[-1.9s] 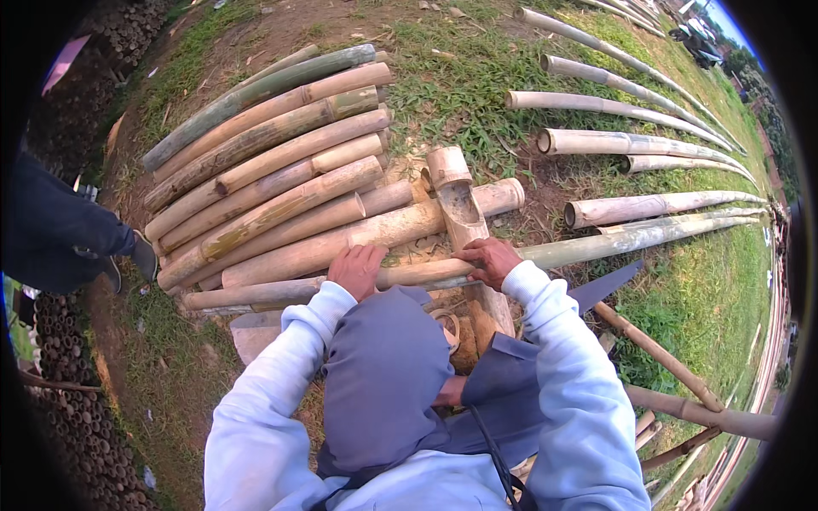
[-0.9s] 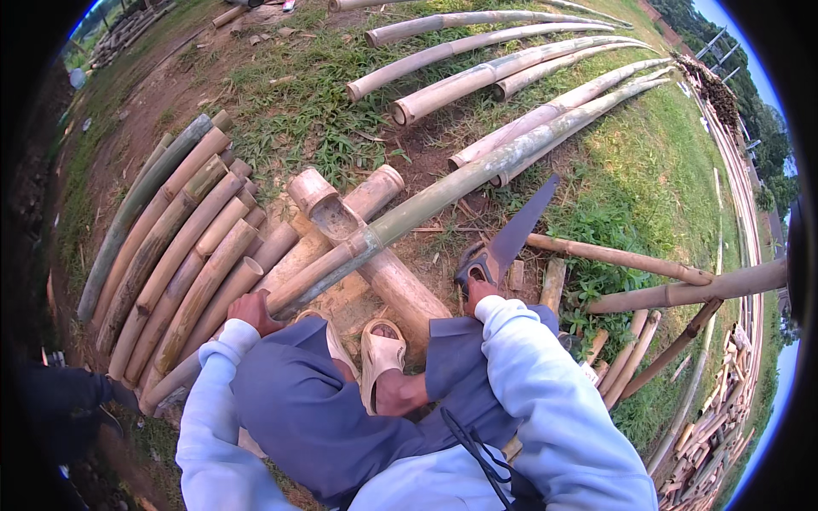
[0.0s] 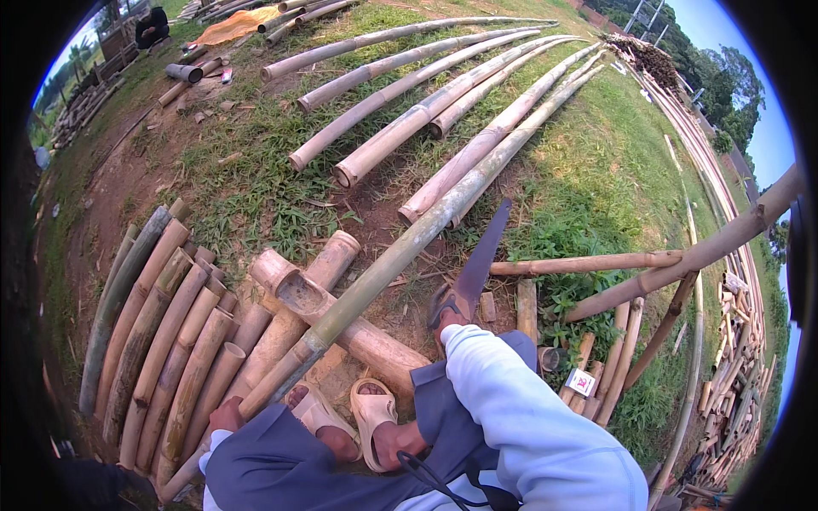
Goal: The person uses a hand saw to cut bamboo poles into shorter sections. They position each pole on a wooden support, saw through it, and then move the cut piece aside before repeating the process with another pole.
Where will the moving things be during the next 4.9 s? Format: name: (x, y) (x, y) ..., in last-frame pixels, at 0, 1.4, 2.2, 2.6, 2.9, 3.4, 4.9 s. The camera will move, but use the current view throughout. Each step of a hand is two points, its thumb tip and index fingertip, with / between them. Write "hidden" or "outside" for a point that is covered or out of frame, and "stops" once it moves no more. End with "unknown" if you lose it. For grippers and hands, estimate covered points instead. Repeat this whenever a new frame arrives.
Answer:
hand saw: (477, 268) (335, 380) (344, 399) (309, 374) (313, 367) (313, 366) (330, 380)
long green bamboo pole: (450, 204) (416, 235) stops
right hand: (438, 328)/(441, 317) (401, 435)/(406, 423) (420, 462)/(415, 448) (377, 426)/(373, 411) (382, 422)/(379, 408) (383, 417)/(383, 407) (402, 438)/(393, 424)

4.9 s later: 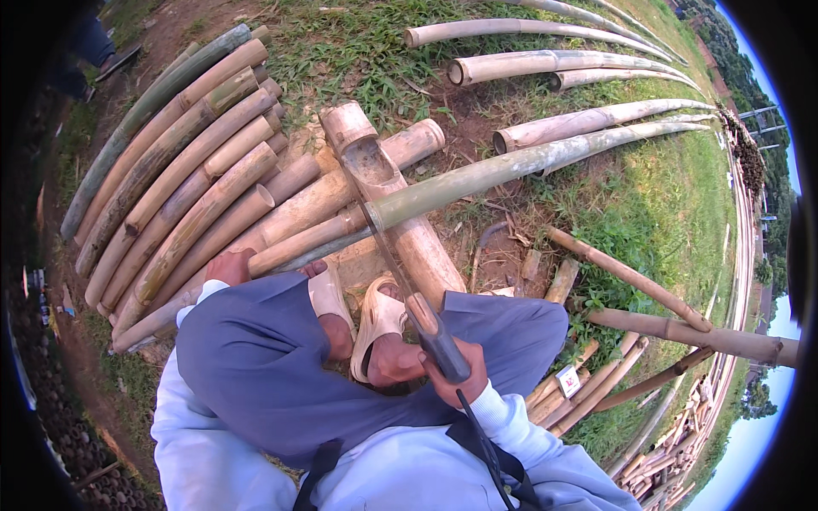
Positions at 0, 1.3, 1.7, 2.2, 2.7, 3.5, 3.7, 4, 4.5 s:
hand saw: (396, 266) (382, 233) (384, 234) (406, 279) (411, 291) (383, 245) (434, 345) (375, 224) (389, 232)
left hand: (255, 276)/(250, 254) (259, 266)/(257, 243) (319, 266)/(283, 241) (306, 267)/(283, 252) (301, 268)/(282, 254) (303, 266)/(282, 249) (301, 270)/(282, 253) (303, 266)/(283, 249) (315, 262)/(290, 242)
right hand: (424, 358)/(421, 340) (410, 326)/(411, 309) (407, 327)/(412, 313) (430, 371)/(427, 352) (447, 386)/(444, 365) (413, 340)/(414, 325) (463, 425)/(460, 404) (403, 314)/(407, 309) (412, 323)/(413, 312)

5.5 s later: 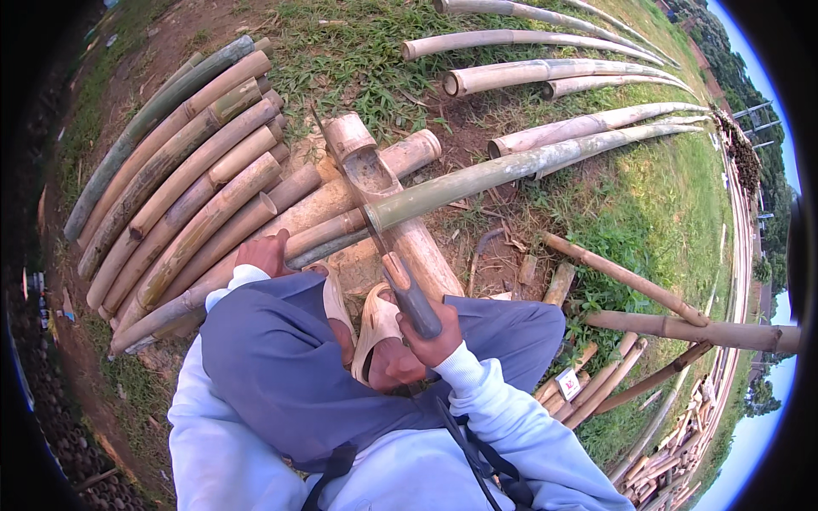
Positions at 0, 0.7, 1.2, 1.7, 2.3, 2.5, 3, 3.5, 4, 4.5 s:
hand saw: (374, 233) (377, 239) (388, 260) (398, 288) (385, 260) (378, 248) (378, 237) (371, 225) (375, 232) (382, 249)
right hand: (401, 320)/(402, 305) (402, 325)/(406, 316) (419, 342)/(419, 324) (432, 376)/(426, 356) (418, 337)/(418, 322) (404, 334)/(410, 325) (405, 321)/(410, 312) (396, 305)/(399, 293) (401, 310)/(406, 302) (411, 329)/(412, 316)

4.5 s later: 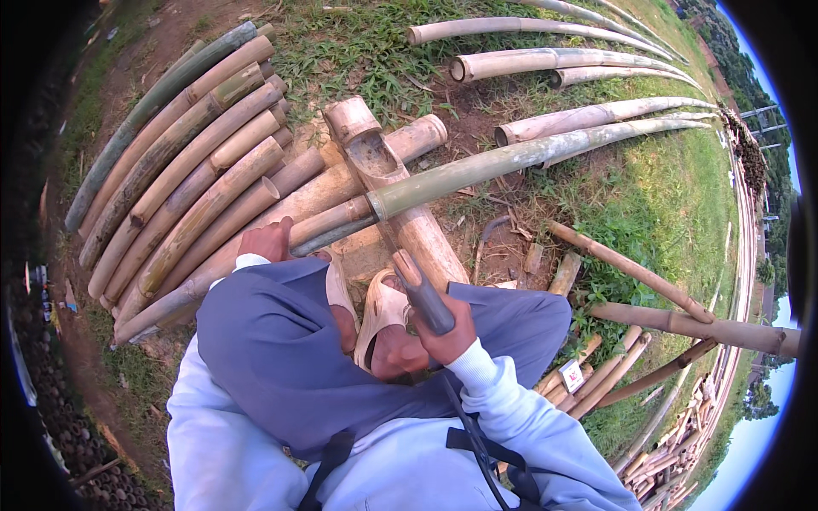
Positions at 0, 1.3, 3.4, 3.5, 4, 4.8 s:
hand saw: (386, 233) (378, 218) (375, 213) (388, 249) (371, 211) (418, 310)
right hand: (415, 315)/(416, 301) (403, 307)/(408, 296) (400, 300)/(401, 287) (412, 334)/(412, 313) (398, 299)/(400, 290) (453, 398)/(449, 378)

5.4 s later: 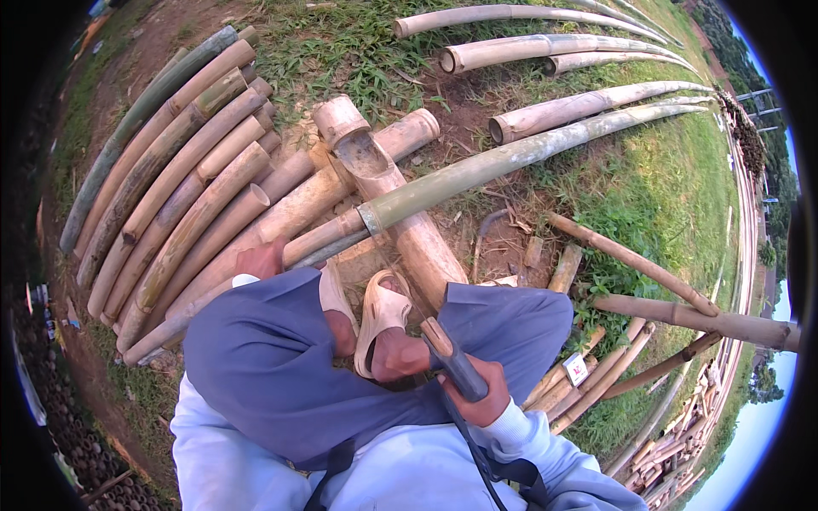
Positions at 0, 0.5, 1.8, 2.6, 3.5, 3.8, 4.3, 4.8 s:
hand saw: (406, 291) (416, 313) (372, 214) (405, 298) (370, 214) (413, 307) (398, 280) (401, 286)
right hand: (443, 377)/(441, 355) (453, 396)/(449, 374) (396, 292)/(398, 281) (442, 387)/(439, 362) (395, 291)/(399, 283) (450, 391)/(444, 368) (431, 368)/(427, 343) (433, 376)/(432, 355)

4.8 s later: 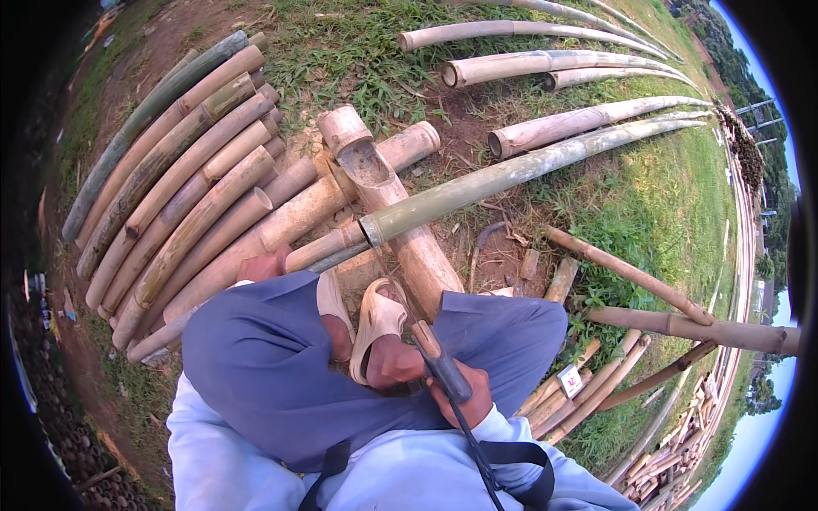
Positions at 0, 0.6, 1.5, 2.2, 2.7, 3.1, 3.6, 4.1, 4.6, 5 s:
hand saw: (399, 291) (393, 286) (398, 291) (501, 190) (571, 228) (547, 236) (523, 238) (533, 236) (524, 233) (527, 232)
long green bamboo pole: (509, 172) (508, 174) (510, 178) (541, 171) stops
thin tan bamboo measuring stick: (251, 281) (251, 280) (257, 287) (254, 240) (253, 268) (253, 265) (311, 255) (227, 347) (259, 326) (259, 326)
short mottled green bamboo section: hidden hidden hidden (281, 237) (276, 267) (284, 255) (248, 278) (248, 278) (224, 289) (135, 203)
left hand: (299, 272)/(282, 261) (302, 273)/(285, 257) (308, 284)/(291, 259) (267, 261)/(250, 231) (284, 252)/(279, 234) (279, 242)/(277, 234) (284, 270)/(276, 252) (297, 285)/(280, 262) (255, 292)/(250, 268) (166, 211)/(168, 175)
right hand: (429, 380)/(428, 359) (432, 372)/(427, 351) (427, 369)/(427, 356) (488, 321)/(494, 317) (519, 236)/(540, 228) (484, 257)/(503, 245) (470, 257)/(470, 249) (503, 257)/(514, 236) (500, 251)/(521, 226) (503, 251)/(527, 227)

